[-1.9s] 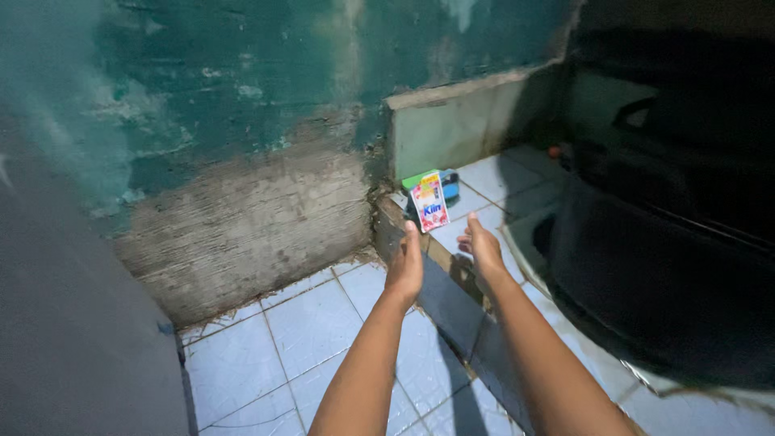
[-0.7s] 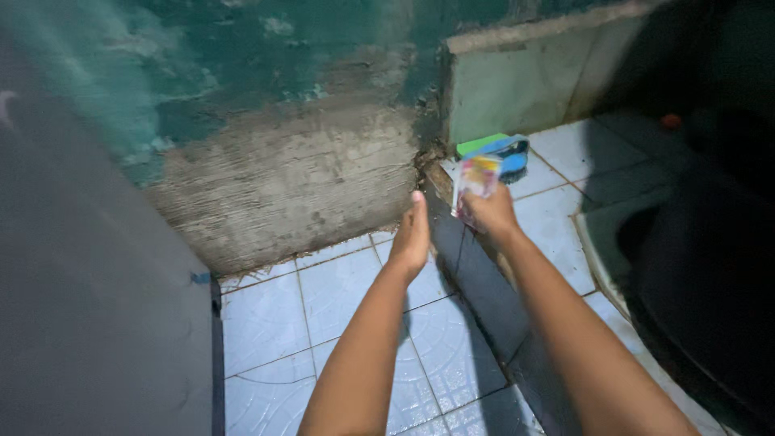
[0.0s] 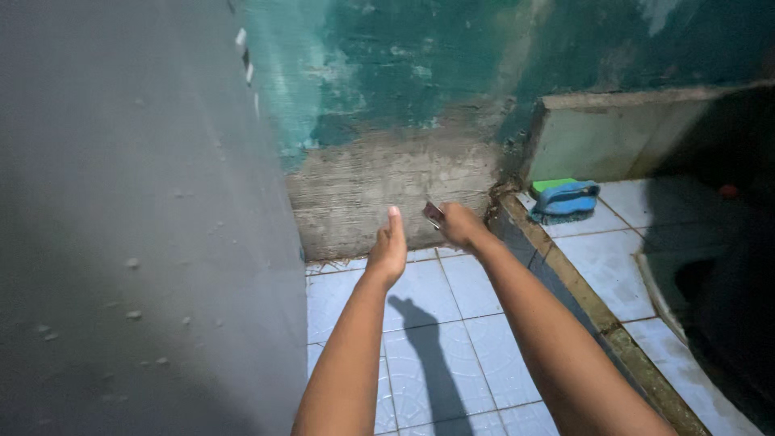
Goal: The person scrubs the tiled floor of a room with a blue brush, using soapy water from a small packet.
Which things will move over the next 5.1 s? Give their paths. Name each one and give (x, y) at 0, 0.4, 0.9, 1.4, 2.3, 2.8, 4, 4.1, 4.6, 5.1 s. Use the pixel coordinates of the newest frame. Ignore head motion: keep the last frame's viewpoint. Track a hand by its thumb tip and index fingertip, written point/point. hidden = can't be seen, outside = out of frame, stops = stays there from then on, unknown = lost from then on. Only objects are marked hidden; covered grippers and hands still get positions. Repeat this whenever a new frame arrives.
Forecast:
pink and white detergent packet: (435, 216) (461, 200) (505, 218) outside hidden hidden hidden hidden outside (696, 270)
left hand: (393, 208)/(390, 226) (384, 206)/(384, 226) (437, 228)/(441, 244) (622, 391)/(582, 394) unknown
right hand: (445, 225)/(444, 222) (477, 205)/(476, 206) (513, 220)/(514, 214) outside unknown

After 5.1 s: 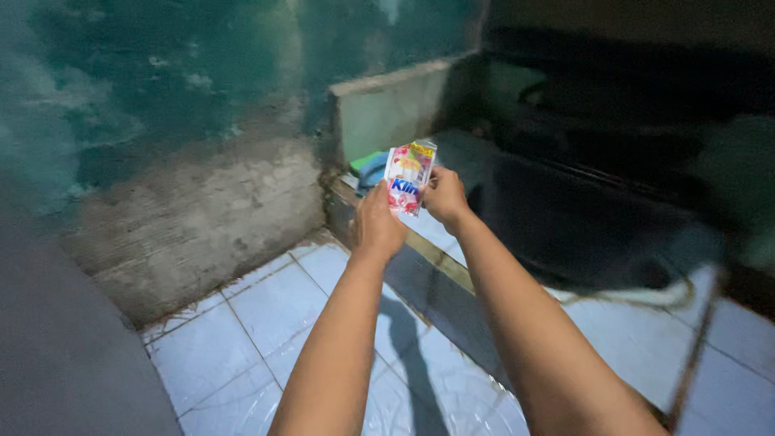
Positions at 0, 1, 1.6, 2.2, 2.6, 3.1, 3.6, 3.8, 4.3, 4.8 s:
pink and white detergent packet: (408, 178) (355, 131) (392, 160) (392, 160) (392, 160) (392, 160) (392, 160) (392, 160) (392, 160) hidden
blue scrub brush: (373, 173) (373, 173) (373, 173) (382, 177) (374, 196) (336, 255) (332, 320) (317, 317) (308, 281) (288, 256)
left hand: (401, 211)/(382, 184) (357, 178)/(353, 156) (360, 186)/(355, 156) (370, 198)/(359, 168) (350, 215)/(335, 181) (322, 269)/(302, 245) (325, 334)/(308, 311) (330, 326)/(309, 313) (319, 310)/(306, 282) (252, 327)/(207, 321)
right hand: (422, 190)/(420, 186) (370, 133)/(371, 130) (381, 141)/(386, 132) (388, 175)/(395, 168) (368, 201)/(389, 189) (327, 265)/(352, 244) (329, 335)/(336, 304) (321, 334)/(321, 301) (312, 294)/(313, 270) (288, 269)/(291, 243)

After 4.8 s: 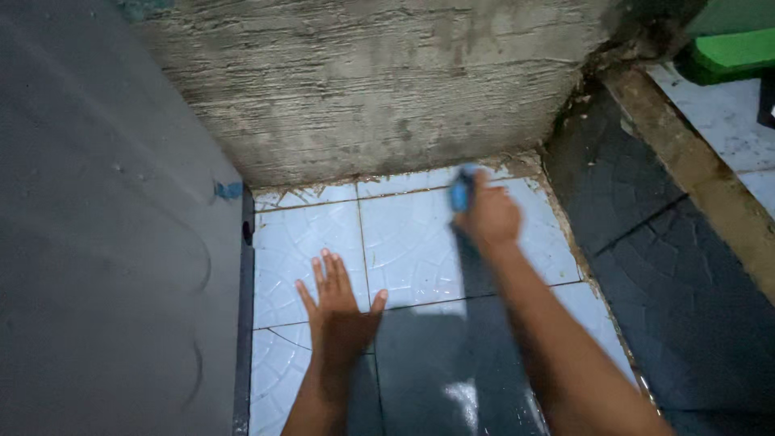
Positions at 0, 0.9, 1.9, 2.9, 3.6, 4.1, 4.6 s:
blue scrub brush: (464, 194) (364, 198) (295, 223) (337, 218) (277, 191) (247, 213) (468, 165)
left hand: (384, 293)/(331, 256) (349, 293)/(320, 257) (355, 297)/(309, 261) (298, 281)/(256, 261) (286, 314)/(253, 287) (292, 308)/(273, 275) (298, 307)/(280, 272)
right hand: (458, 218)/(480, 180) (380, 222)/(375, 180) (330, 239)/(324, 200) (356, 252)/(357, 205) (295, 227)/(284, 183) (273, 236)/(263, 191) (462, 191)/(498, 156)

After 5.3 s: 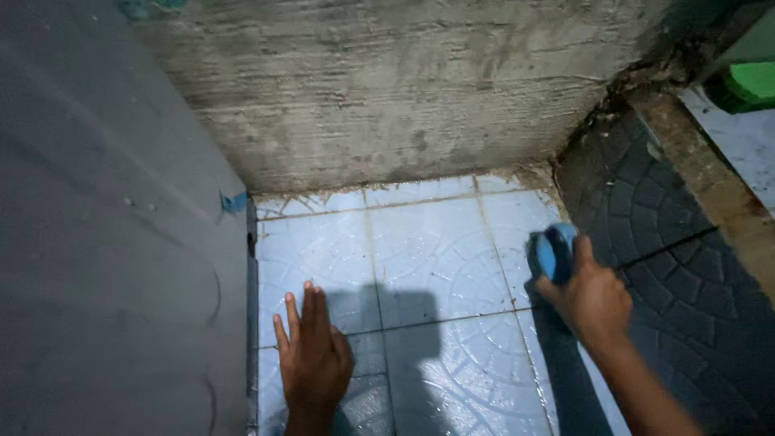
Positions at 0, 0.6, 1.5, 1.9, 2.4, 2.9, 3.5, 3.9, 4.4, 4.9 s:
blue scrub brush: (557, 258) (538, 270) (415, 281) (414, 216) (405, 231) (349, 251) (325, 273) (443, 331) (380, 352) (395, 356)
left hand: (331, 331)/(315, 289) (334, 329)/(317, 287) (327, 338)/(305, 300) (319, 340)/(293, 303) (307, 351)/(277, 319) (291, 401)/(255, 362) (288, 431)/(238, 376) (314, 414)/(274, 377) (345, 398)/(306, 366) (345, 395)/(307, 352)
right hand: (535, 282)/(576, 244) (530, 299)/(561, 249) (433, 306)/(435, 264) (408, 252)/(432, 205) (396, 268)/(421, 222) (349, 290)/(366, 243) (330, 307)/(343, 265) (445, 368)/(457, 326) (391, 391)/(404, 328) (395, 392)/(410, 356)

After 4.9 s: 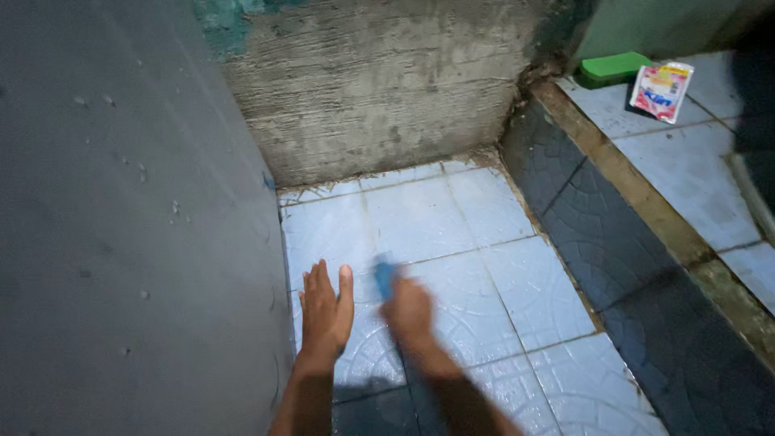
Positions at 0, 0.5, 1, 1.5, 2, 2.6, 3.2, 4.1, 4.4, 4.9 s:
blue scrub brush: (386, 281) (546, 278) (453, 289) (347, 354) (561, 293) (538, 213) (557, 98) (555, 153) (612, 224) (597, 136)
left hand: (347, 272)/(320, 263) (361, 289)/(335, 278) (358, 302)/(331, 289) (343, 303)/(316, 289) (452, 318)/(420, 284) (469, 260)/(436, 231) (472, 253)/(441, 222) stops
right hand: (389, 308)/(398, 281) (522, 297)/(560, 283) (452, 312)/(462, 287) (331, 380)/(338, 361) (547, 317)/(584, 294) (525, 233)/(556, 214) (515, 134)/(520, 89) (515, 181)/(519, 150) (555, 252)/(554, 222) (580, 153)/(574, 126)

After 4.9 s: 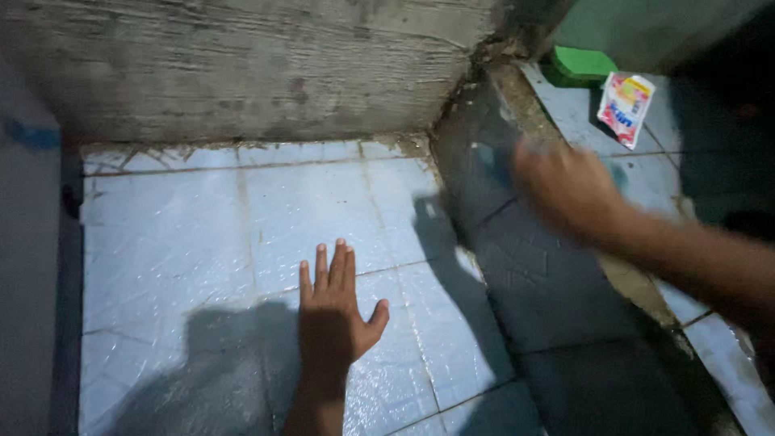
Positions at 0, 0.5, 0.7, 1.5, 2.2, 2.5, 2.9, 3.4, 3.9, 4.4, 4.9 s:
blue scrub brush: (557, 170) (584, 241) (541, 139) (574, 310) (520, 230) (527, 339) (473, 255) (474, 267) (467, 249) (472, 268) (584, 261)
left hand: (380, 302)/(344, 248) (380, 304)/(345, 250) (386, 307)/(351, 249) (392, 352)/(363, 302) (396, 356)/(366, 305) (396, 357)/(367, 304) (400, 352)/(373, 300) (399, 360)/(372, 307) (401, 361)/(374, 309) (405, 380)/(384, 326) (412, 403)/(389, 345)
right hand: (534, 186)/(532, 149) (582, 260)/(554, 215) (529, 151)/(533, 131) (505, 316)/(505, 302) (467, 253)/(467, 218) (493, 344)/(490, 297) (468, 274)/(488, 236) (461, 286)/(488, 266) (455, 273)/(483, 238) (459, 294)/(491, 251) (563, 297)/(614, 249)

